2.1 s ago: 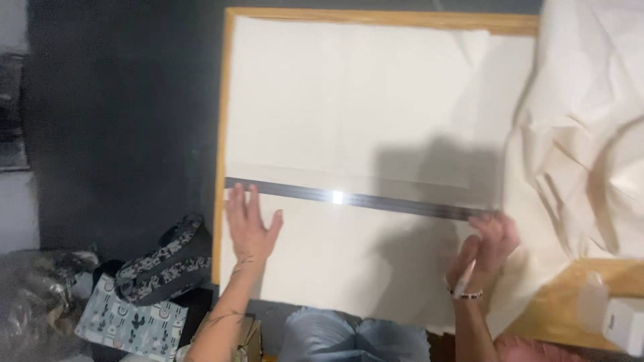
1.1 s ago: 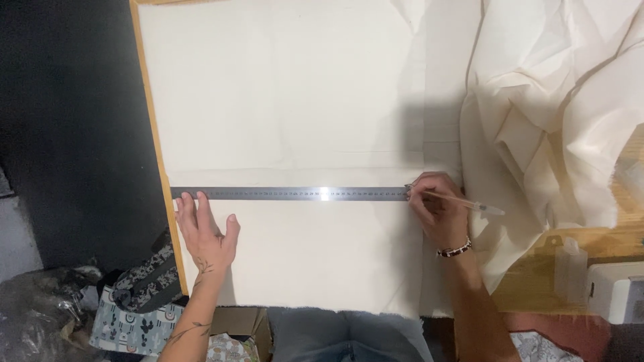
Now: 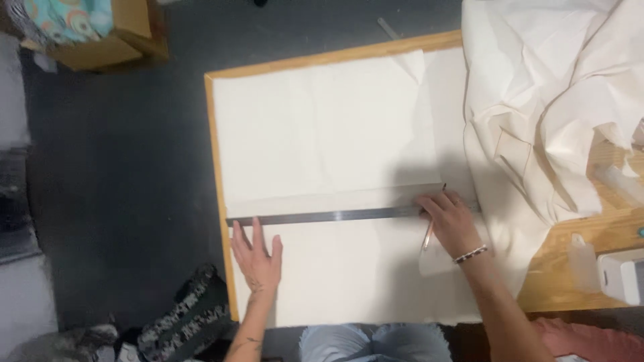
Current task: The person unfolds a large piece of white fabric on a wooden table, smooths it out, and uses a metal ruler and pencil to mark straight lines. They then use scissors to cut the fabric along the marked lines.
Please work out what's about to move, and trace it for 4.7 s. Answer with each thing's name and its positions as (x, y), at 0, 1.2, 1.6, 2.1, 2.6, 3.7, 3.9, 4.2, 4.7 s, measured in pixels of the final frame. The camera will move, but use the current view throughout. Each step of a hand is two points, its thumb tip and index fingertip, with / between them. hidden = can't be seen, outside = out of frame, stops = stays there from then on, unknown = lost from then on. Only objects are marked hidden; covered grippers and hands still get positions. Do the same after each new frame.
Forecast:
long steel ruler: (348, 214) (411, 179) (416, 163) stops
pencil: (432, 223) (420, 282) (420, 257) stops
left hand: (277, 237)/(256, 216) (407, 116)/(405, 86) (409, 119)/(409, 85) (407, 122)/(410, 91) (416, 152)/(410, 91) (414, 154)/(408, 91) stops
right hand: (425, 210)/(417, 202) (419, 257)/(425, 240) (411, 237)/(424, 226) (418, 235)/(424, 227) (420, 235)/(424, 227) (420, 235)/(422, 230) stops

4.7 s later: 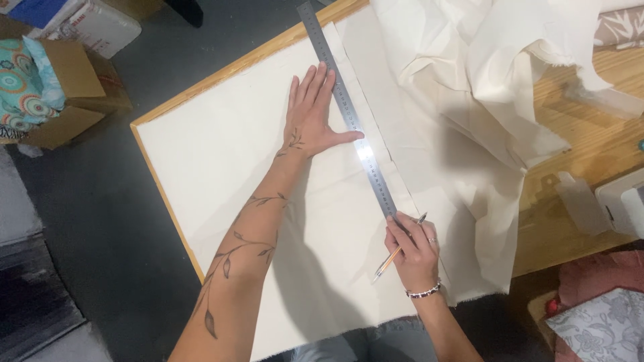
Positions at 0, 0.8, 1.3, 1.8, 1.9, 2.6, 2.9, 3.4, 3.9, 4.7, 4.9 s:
long steel ruler: (361, 144) (370, 155) (369, 153) (367, 152) (367, 152) (366, 153) (365, 155) (364, 153) (364, 153) (365, 157) (366, 158)
pencil: (399, 249) (406, 151) (397, 149) (399, 146) (397, 143) (340, 10) outside (379, 74) (370, 58) (406, 146) hidden
left hand: (364, 140)/(330, 71) (371, 169)/(334, 72) (371, 169)/(334, 72) (372, 168)/(334, 73) (372, 168)/(334, 73) (368, 166)/(333, 73) (368, 166)/(333, 72) (371, 159)/(333, 73) (369, 160)/(332, 73) stops
right hand: (390, 226)/(387, 220) (396, 170)/(395, 175) (386, 159)/(389, 160) (384, 157)/(389, 154) (383, 158)/(389, 149) (333, 42)/(335, 31) (325, 17)/(322, 1) (354, 74)/(365, 72) (344, 61)/(352, 57) (382, 148)/(385, 146) (401, 190)/(404, 192)

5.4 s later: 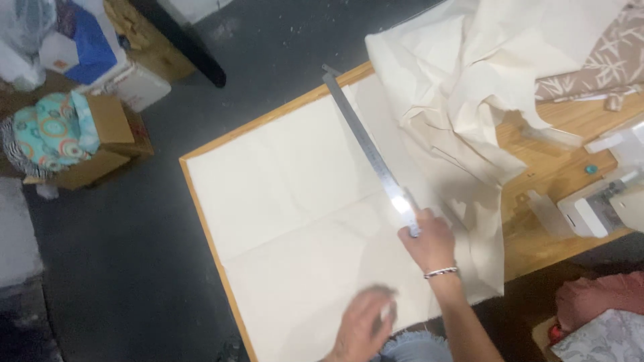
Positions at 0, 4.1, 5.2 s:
long steel ruler: (376, 161) (428, 197) (428, 197)
silver scissors: hidden (112, 260) (249, 156)
right hand: (409, 230)/(418, 224) (104, 276)/(109, 278) (248, 163)/(259, 165)

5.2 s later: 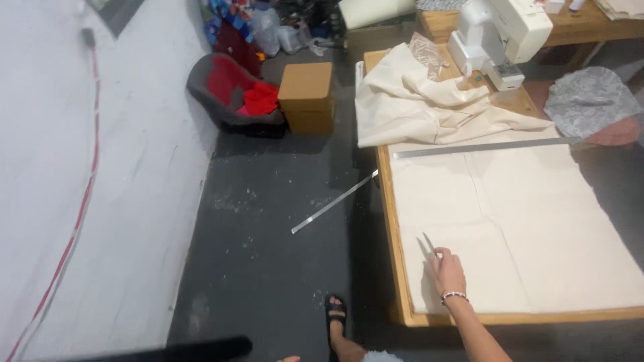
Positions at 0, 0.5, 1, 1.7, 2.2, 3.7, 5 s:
silver scissors: (433, 249) (433, 216) (437, 219) stops
thin metal strip: (334, 202) (334, 202) (328, 187) (448, 116) (449, 127) hidden hidden
small clear pin box: hidden hidden hidden hidden hidden (479, 111) (508, 210)
right hand: (434, 258)/(436, 253) (430, 223)/(433, 222) (404, 188)/(412, 182) (454, 154)/(453, 150) (470, 82)/(469, 79) (475, 128)/(484, 130) (477, 247)/(477, 247)

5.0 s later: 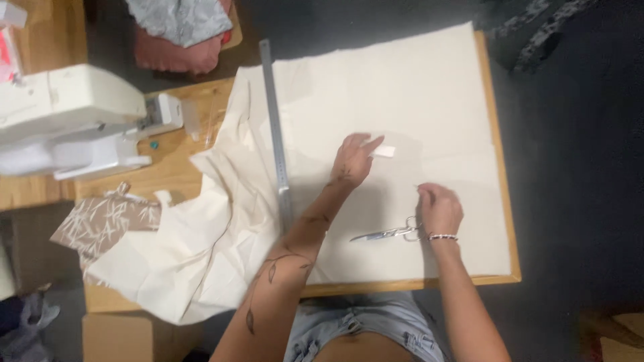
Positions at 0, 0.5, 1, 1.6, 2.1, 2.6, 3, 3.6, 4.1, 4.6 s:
sewing pin: hidden hidden hidden hidden hidden hidden hidden (430, 198) (419, 208) (309, 225)
left hand: (369, 159)/(382, 139) (317, 249)/(316, 238) (310, 262)/(313, 250) (311, 268)/(315, 257) (311, 272)/(313, 258) (311, 272)/(314, 259) (307, 277)/(314, 264) (309, 279)/(311, 268) (319, 269)/(313, 261) (313, 221)/(315, 210)
right hand: (423, 190)/(422, 189) (413, 213)/(415, 213) (317, 278)/(319, 275) (316, 278)/(318, 278) (314, 276)/(316, 276) (314, 269)/(316, 269) (312, 278)/(320, 283) (432, 203)/(440, 199) (422, 210)/(422, 208) (309, 230)/(312, 222)

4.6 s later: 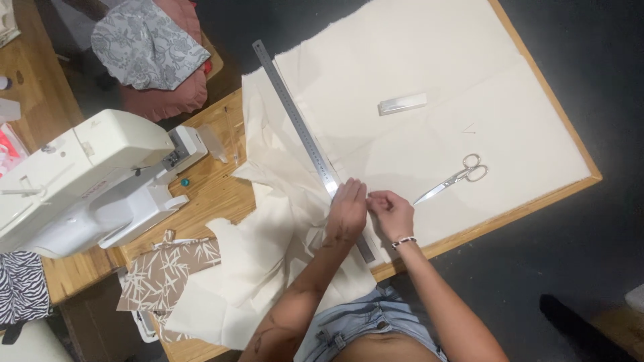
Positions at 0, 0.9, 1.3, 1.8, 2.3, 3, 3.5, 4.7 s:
sewing pin: (368, 198) (358, 196) (359, 195) (358, 192) (358, 187) hidden hidden hidden
sewing pin: hidden hidden hidden hidden hidden (472, 128) (381, 148) (339, 151)
left hand: (368, 195)/(366, 184) (360, 193)/(356, 178) (361, 193)/(356, 178) (360, 191)/(357, 178) (358, 191)/(357, 181) (361, 194)/(357, 185) (346, 150)/(344, 141) (333, 149)/(336, 142)
right hand: (370, 203)/(369, 194) (366, 195)/(366, 195) (365, 193)/(364, 192) (363, 188)/(363, 188) (362, 185)/(364, 185) (469, 132)/(477, 123) (388, 146)/(388, 144) (343, 150)/(343, 152)

